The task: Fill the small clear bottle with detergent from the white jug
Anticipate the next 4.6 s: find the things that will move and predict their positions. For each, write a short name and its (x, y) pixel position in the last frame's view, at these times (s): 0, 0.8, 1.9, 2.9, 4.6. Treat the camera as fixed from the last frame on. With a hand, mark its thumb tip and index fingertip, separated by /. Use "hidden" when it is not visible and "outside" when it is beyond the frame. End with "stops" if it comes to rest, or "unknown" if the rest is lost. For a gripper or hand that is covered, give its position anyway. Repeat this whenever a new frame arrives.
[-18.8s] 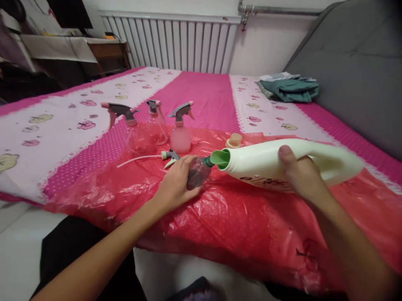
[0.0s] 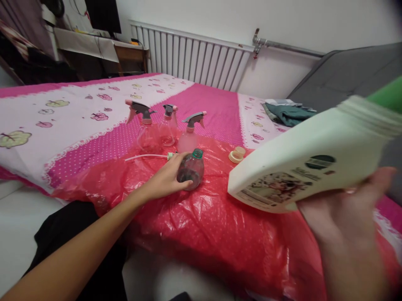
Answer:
white detergent jug with green spout: (311, 163) (269, 169) (266, 172) (272, 173) (273, 173)
grey and pale green spray head with tube: (173, 156) (173, 156) (173, 156) (173, 156) (173, 164)
left hand: (193, 182)/(194, 154) (197, 181)/(196, 155) (151, 145)/(154, 141) (131, 159)/(134, 157) (174, 169)/(170, 165)
right hand: (362, 155)/(309, 139) (320, 168)/(280, 156) (314, 174)/(276, 161) (319, 176)/(283, 161) (319, 178)/(284, 162)

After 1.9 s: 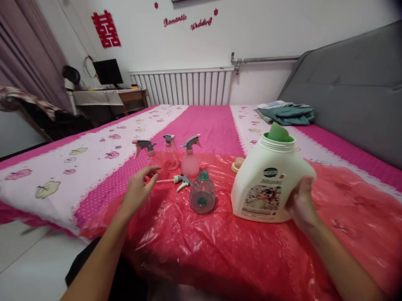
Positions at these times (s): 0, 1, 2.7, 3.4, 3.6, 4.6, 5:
grey and pale green spray head with tube: (182, 181) (182, 181) (180, 187) (181, 186) (180, 187) (175, 184) (176, 182)
left hand: (160, 173)/(162, 168) (144, 188)/(147, 185) (184, 191)/(179, 187) (184, 192)/(180, 185) (184, 196)/(181, 187) (180, 188)/(174, 186) (178, 192)/(175, 176)
right hand: (313, 176)/(278, 166) (318, 177)/(284, 165) (321, 178)/(286, 166) (322, 178)/(288, 167) stops

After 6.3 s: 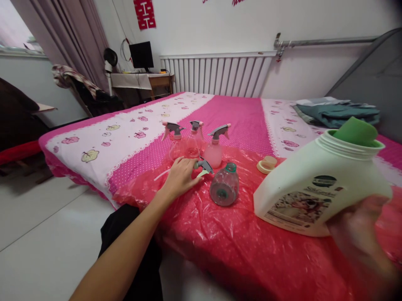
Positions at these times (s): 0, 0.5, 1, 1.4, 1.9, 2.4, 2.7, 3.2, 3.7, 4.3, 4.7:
grey and pale green spray head with tube: (202, 167) (203, 169) (202, 168) (203, 167) (202, 167) (199, 165) (199, 165) (199, 163) (200, 164) (197, 173) (196, 174)
left hand: (203, 176)/(201, 162) (203, 177)/(200, 169) (203, 177)/(201, 167) (203, 175)/(200, 167) (201, 173)/(201, 157) (198, 171)/(198, 150) (196, 172)/(196, 149) (197, 167)/(196, 149) (197, 170)/(198, 154) (196, 181)/(199, 166) (198, 177)/(196, 168)
right hand: (390, 194)/(331, 171) (398, 197)/(332, 170) (399, 194)/(334, 168) (398, 195)/(333, 168) (395, 194)/(337, 169) (391, 194)/(334, 170) (396, 194)/(330, 170) (401, 194)/(332, 168) (399, 195)/(333, 169) (397, 192)/(329, 171) (393, 192)/(334, 170)

